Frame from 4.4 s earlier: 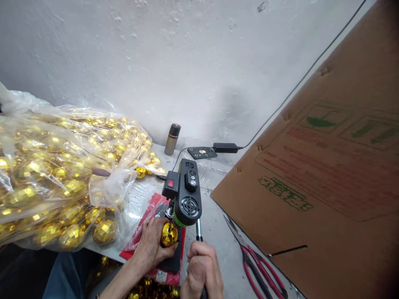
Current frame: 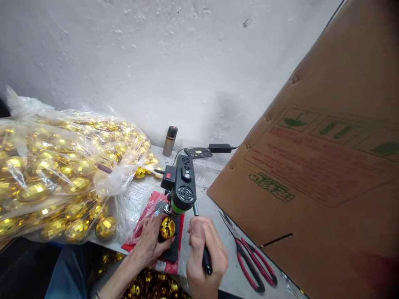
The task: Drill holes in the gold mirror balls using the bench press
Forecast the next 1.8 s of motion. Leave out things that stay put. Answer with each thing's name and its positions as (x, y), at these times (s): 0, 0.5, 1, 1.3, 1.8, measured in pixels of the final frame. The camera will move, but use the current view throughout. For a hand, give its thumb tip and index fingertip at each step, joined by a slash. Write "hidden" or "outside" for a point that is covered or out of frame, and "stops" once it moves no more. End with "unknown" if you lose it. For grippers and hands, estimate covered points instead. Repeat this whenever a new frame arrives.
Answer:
drill press lever with black grip: (201, 237) (195, 240) stops
right hand: (197, 224)/(186, 238) (192, 238)/(181, 253) stops

